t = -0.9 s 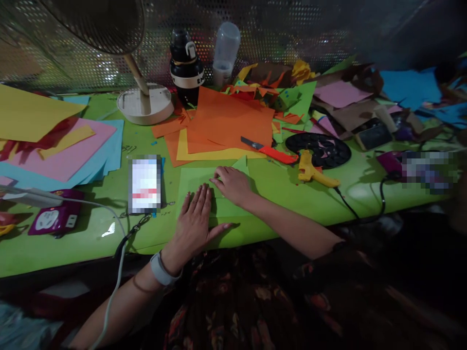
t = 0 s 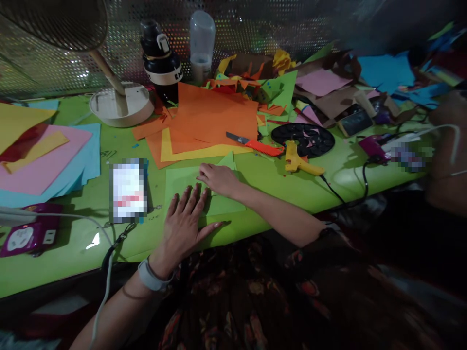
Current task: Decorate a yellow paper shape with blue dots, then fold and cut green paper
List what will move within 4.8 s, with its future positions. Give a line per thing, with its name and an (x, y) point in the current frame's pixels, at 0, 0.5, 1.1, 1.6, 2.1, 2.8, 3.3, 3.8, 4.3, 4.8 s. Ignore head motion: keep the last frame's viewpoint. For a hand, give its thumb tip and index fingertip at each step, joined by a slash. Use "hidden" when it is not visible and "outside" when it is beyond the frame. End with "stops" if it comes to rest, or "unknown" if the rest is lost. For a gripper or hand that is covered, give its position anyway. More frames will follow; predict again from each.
folded green paper: (210, 193) (210, 192) (214, 185) (213, 181) (211, 181) (215, 174) (212, 183) (203, 181) (212, 184) (214, 181)
left hand: (220, 224)/(208, 190) (222, 224)/(209, 190) (222, 223)/(211, 188) (227, 225)/(216, 187) (229, 226)/(220, 189) (225, 230)/(219, 193) (211, 236)/(202, 191) (209, 236)/(199, 192) (208, 235)/(199, 192) (215, 195)/(202, 205)
right hand: (196, 176)/(201, 176) (195, 176)/(200, 175) (206, 170)/(208, 168) (206, 171)/(208, 169) (206, 171)/(208, 169) (203, 217)/(204, 185) (230, 223)/(231, 190) (195, 200)/(209, 202) (234, 196)/(249, 196) (221, 198)/(236, 196)

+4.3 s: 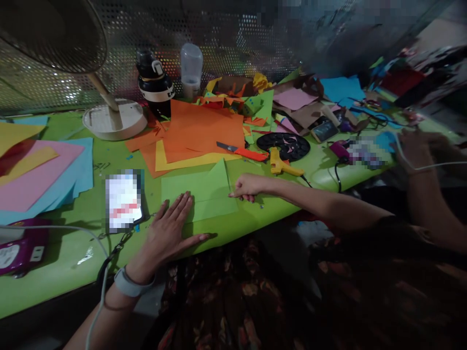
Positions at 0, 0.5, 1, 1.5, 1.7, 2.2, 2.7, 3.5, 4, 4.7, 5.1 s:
orange utility knife: (243, 153) (243, 153) (243, 153) (243, 153) (243, 153) (243, 153) (242, 158) (234, 163) (233, 175) (240, 189) (237, 192)
left hand: (205, 238)/(195, 197) (210, 199)/(198, 209) (203, 203)/(187, 218) (186, 206)/(172, 227) (182, 202)/(172, 221) (224, 214)/(209, 187) (219, 225)/(210, 197) (219, 226)/(212, 196) (220, 226)/(209, 194) (220, 226)/(207, 194) (224, 225)/(208, 192)
right hand: (228, 199)/(241, 199) (216, 201)/(230, 199) (216, 202)/(230, 198) (215, 202)/(229, 199) (217, 191)/(226, 192) (222, 174)/(216, 155) (240, 154)/(232, 148) (239, 170)/(236, 164) (239, 180)/(232, 174) (244, 193)/(235, 188) (243, 195)/(234, 188)

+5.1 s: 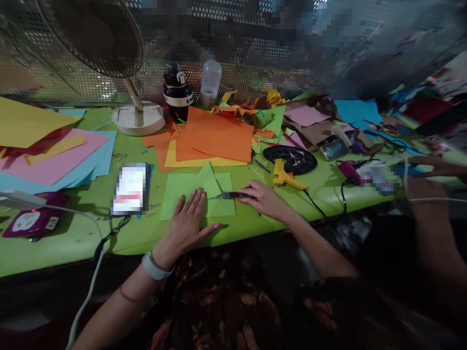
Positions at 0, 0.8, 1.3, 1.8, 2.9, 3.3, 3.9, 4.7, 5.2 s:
orange utility knife: (237, 196) (233, 197) (230, 198) (225, 200) (220, 199) (216, 199) (212, 202) (207, 203) (207, 204)
left hand: (219, 225)/(209, 191) (212, 231)/(200, 195) (212, 231)/(200, 195) (207, 232)/(196, 195) unknown
right hand: (242, 200)/(235, 192) (241, 201)/(233, 195) (236, 202)/(228, 195) (234, 205)/(227, 197) (228, 204)/(221, 199) (227, 206)/(219, 201) (222, 208)/(215, 203) (217, 208)/(209, 203) (215, 209)/(208, 203)

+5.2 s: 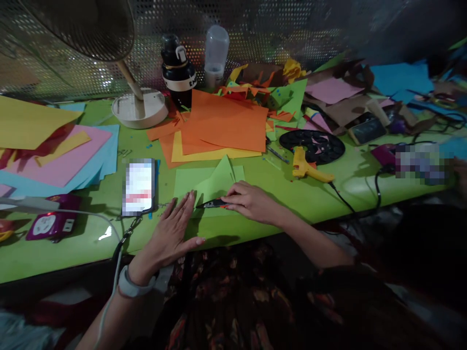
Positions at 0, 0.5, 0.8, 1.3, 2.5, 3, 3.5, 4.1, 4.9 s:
orange utility knife: (220, 203) (219, 204) (221, 203) (221, 204) (263, 160) (265, 158) (267, 157) stops
left hand: (205, 241)/(196, 197) (208, 243)/(201, 199) (215, 223)/(214, 193) (214, 221)/(215, 193) (228, 182)/(213, 173) (317, 218)/(302, 206) (214, 237)/(216, 231) (209, 197)/(200, 184) (195, 165)/(189, 171)
right hand: (228, 206)/(220, 201) (227, 207)/(219, 202) (226, 208)/(219, 202) (227, 209)/(220, 206) (254, 171)/(248, 165) (253, 175)/(246, 175) (250, 172)/(244, 171) (219, 181)/(210, 163) (228, 173)/(229, 171)

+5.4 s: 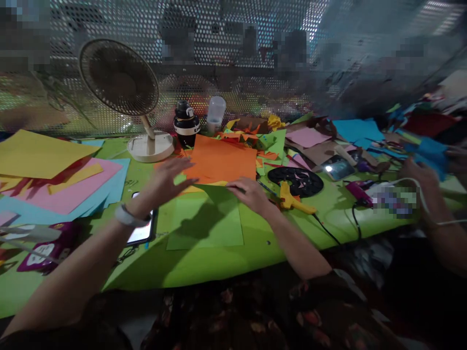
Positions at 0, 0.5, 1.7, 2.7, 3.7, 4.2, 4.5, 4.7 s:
left hand: (192, 181)/(189, 165) (209, 218)/(211, 220) (211, 218)/(208, 204) (226, 242)/(223, 209) (207, 209)/(206, 212) (196, 212)/(193, 216) (202, 213)/(200, 205) (228, 240)/(222, 209)
right hand: (228, 189)/(224, 189) (224, 216)/(222, 217) (226, 210)/(228, 211) (228, 216)/(227, 206) (218, 232)/(219, 210) stops

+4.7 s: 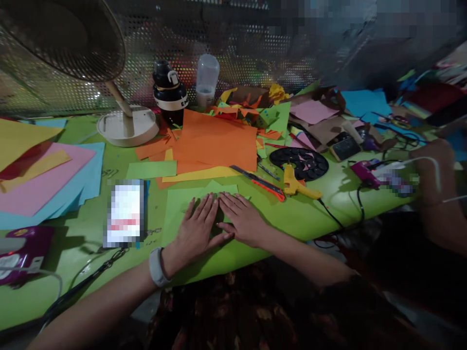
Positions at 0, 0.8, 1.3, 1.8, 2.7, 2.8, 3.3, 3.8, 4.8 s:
left hand: (229, 234)/(221, 200) (230, 236)/(219, 200) (229, 235)/(219, 200) (230, 236)/(220, 200) (231, 235)/(219, 200) (232, 237)/(220, 202) (233, 239)/(221, 204) (232, 238)/(222, 203) (211, 207)/(215, 203)
right hand: (219, 225)/(217, 201) (218, 225)/(217, 201) (218, 222)/(217, 201) (240, 209)/(243, 190) (220, 221)/(218, 203) (221, 221)/(219, 203) (222, 221)/(219, 204) (225, 219)/(223, 201) (221, 204)/(222, 197)

